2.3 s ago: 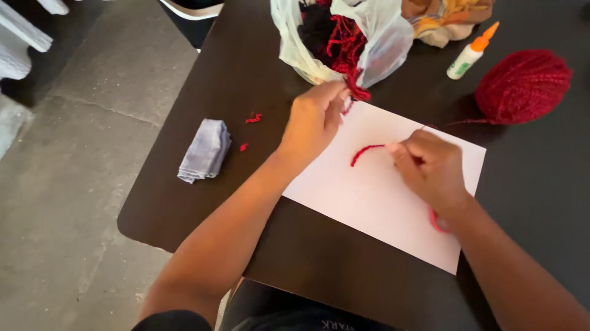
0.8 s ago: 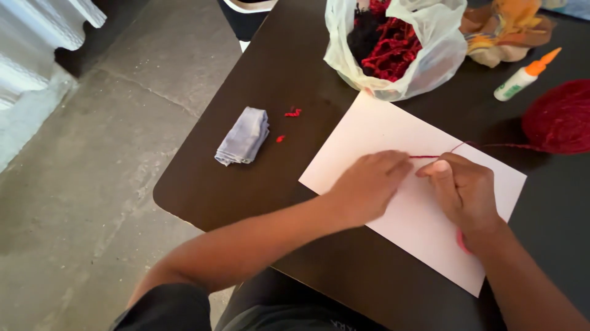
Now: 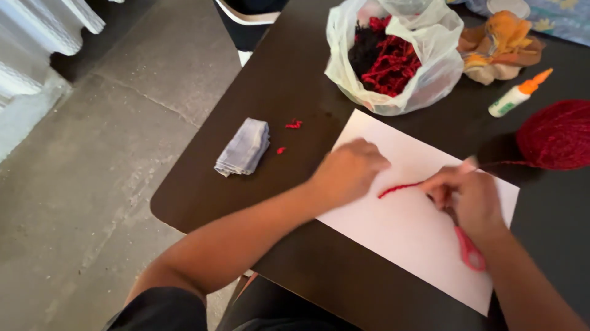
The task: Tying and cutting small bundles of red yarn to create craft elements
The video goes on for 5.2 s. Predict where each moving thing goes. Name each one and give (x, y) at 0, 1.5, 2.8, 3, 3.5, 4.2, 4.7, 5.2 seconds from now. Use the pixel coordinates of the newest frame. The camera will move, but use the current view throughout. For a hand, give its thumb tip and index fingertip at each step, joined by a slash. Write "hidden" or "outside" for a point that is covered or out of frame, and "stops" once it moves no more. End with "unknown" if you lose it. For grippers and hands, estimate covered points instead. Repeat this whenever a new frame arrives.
length of red yarn: (402, 188) (417, 174) (416, 184) (408, 172) (419, 156) (388, 179) (429, 167) (402, 142)
left hand: (371, 166)/(376, 177) (385, 169)/(380, 169) (375, 166)/(368, 165) (360, 155)/(362, 149) (380, 137)/(378, 147) (352, 109)/(347, 143) (398, 173)/(408, 183) (369, 126)/(374, 145)
right hand: (441, 184)/(419, 192) (531, 174)/(540, 187) (456, 216)/(470, 206) (464, 215)/(472, 208) (444, 179)/(458, 137) (498, 161)/(479, 134) (465, 157)/(458, 139) (506, 152)/(529, 120)

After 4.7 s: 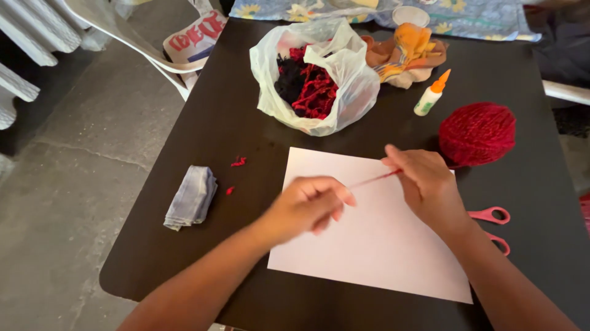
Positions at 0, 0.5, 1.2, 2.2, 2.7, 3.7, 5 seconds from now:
length of red yarn: (367, 181) (341, 161) (336, 179) (348, 175) (355, 186) (356, 187) (350, 204)
left hand: (340, 194)/(351, 201) (306, 154)/(315, 170) (308, 163)/(313, 184) (317, 169)/(325, 177) (355, 221)/(350, 163) (338, 197)/(341, 195) (334, 203)/(339, 202)
right hand: (398, 164)/(386, 150) (433, 151)/(442, 121) (369, 185)/(373, 176) (380, 178)/(379, 180) (373, 187)/(374, 189) (390, 175)/(386, 180) (361, 193)/(360, 196)

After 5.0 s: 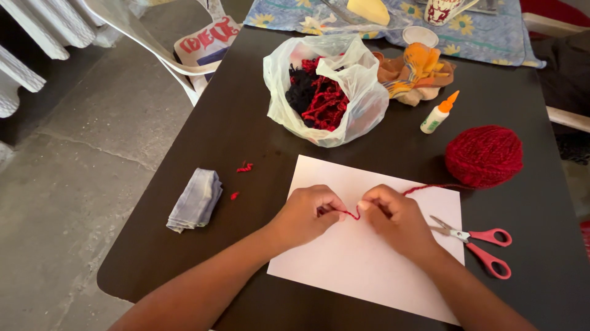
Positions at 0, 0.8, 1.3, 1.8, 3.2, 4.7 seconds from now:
length of red yarn: (354, 216) (354, 216) (366, 206) (361, 207) (350, 196) (358, 215)
left hand: (338, 214)/(343, 213) (338, 217)/(341, 216) (350, 228)/(352, 221) (348, 226)/(353, 218) (346, 212)/(353, 200) (347, 231)/(359, 218)
right hand: (366, 206)/(364, 209) (368, 209)/(365, 212) (379, 203)/(370, 181) (387, 192)/(381, 191) (365, 203)/(364, 213) (397, 175)/(387, 181)

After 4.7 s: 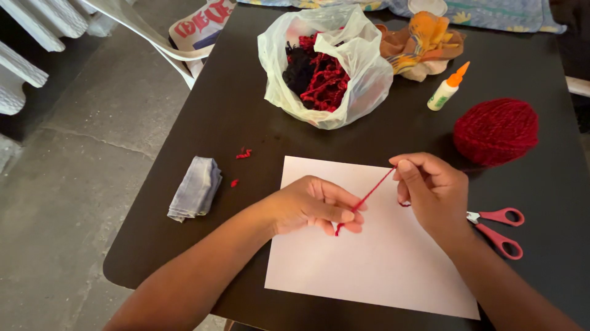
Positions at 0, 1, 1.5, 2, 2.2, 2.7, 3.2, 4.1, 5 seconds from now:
ball of red yarn: (495, 131) (495, 131) (495, 131) (493, 138) (491, 141) (489, 140) (485, 144) (487, 148) (491, 163)
length of red yarn: (361, 201) (342, 167) (370, 217) (323, 148) (325, 148) (367, 219) (311, 142) (360, 209) (368, 212)
left hand: (349, 218)/(362, 204) (345, 184)/(350, 153) (353, 229)/(383, 210) (320, 163)/(326, 123) (326, 165)/(329, 123) (351, 233)/(383, 216) (311, 161)/(317, 116) (351, 227)/(376, 194) (354, 228)/(383, 201)
right hand: (401, 159)/(391, 165) (343, 236)/(338, 225) (386, 190)/(387, 183) (375, 189)/(365, 168) (373, 205)/(350, 196) (383, 197)/(384, 182) (368, 190)/(374, 172) (378, 178)/(372, 165) (381, 199)/(381, 188)

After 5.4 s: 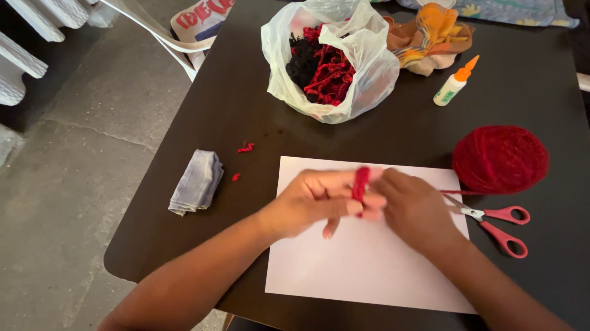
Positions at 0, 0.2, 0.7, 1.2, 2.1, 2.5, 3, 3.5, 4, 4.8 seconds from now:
ball of red yarn: (500, 160) (490, 159) (491, 164) (486, 165) (485, 175) stops
pink-handled scissors: (486, 219) (486, 219) (486, 219) (486, 219) (486, 219) (486, 219) (487, 223) (514, 292) (367, 242) (374, 250)
length of red yarn: (360, 186) (345, 153) (373, 209) (347, 148) (352, 181) (342, 185) (343, 184) (342, 187) (349, 206) (360, 216)
left hand: (361, 208)/(380, 171) (349, 179)/(353, 129) (369, 231)/(388, 213) (344, 173)/(350, 124) (347, 174)/(349, 201) (344, 173)/(348, 194) (342, 171)/(341, 197) (340, 172)/(343, 197) (352, 196)/(346, 221) (361, 217)/(363, 230)
right hand: (380, 194)/(382, 195) (355, 212)/(348, 196) (395, 188)/(398, 177) (366, 205)/(362, 194) (514, 191)/(551, 226) (513, 252)/(519, 236) (518, 245)/(524, 213) (512, 326)/(503, 299) (395, 264)/(377, 279) (376, 291)/(383, 293)

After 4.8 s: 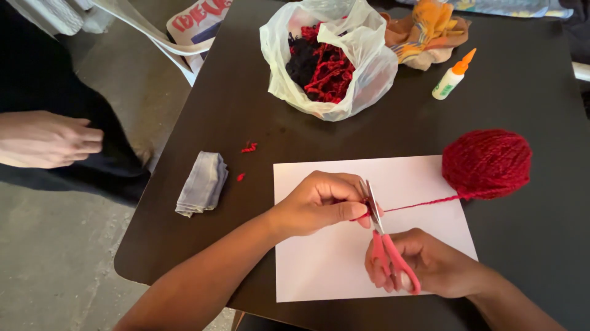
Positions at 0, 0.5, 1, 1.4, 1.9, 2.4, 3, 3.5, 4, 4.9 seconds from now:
ball of red yarn: (487, 164) (487, 164) (487, 164) (487, 164) (487, 164) (516, 145) stops
pink-handled scissors: (383, 239) (381, 243) (437, 247) (460, 273) (501, 260) stops
length of red yarn: (364, 211) (362, 215) (359, 199) (338, 207) (298, 184) (267, 163) (294, 133) (333, 163) (333, 162) (400, 131)
white sheet of paper: (371, 225) (371, 225) (366, 218) (353, 212) stops
left hand: (365, 210)/(368, 223) (368, 217)/(370, 230) (361, 201)/(361, 213) (350, 202)/(345, 219) (291, 168)/(285, 192) (255, 144)/(244, 170) (281, 106)/(303, 119) (330, 143)/(346, 153) (328, 145)/(344, 158) (416, 130)/(405, 150)
right hand: (382, 283)/(389, 284) (381, 284)/(382, 289) (469, 266)/(471, 249) (463, 297)/(490, 286) (552, 258)/(530, 258) (497, 153)/(519, 108) (314, 194)/(310, 152) (414, 135)/(401, 160) (370, 156)/(363, 159) (432, 129)/(408, 138)

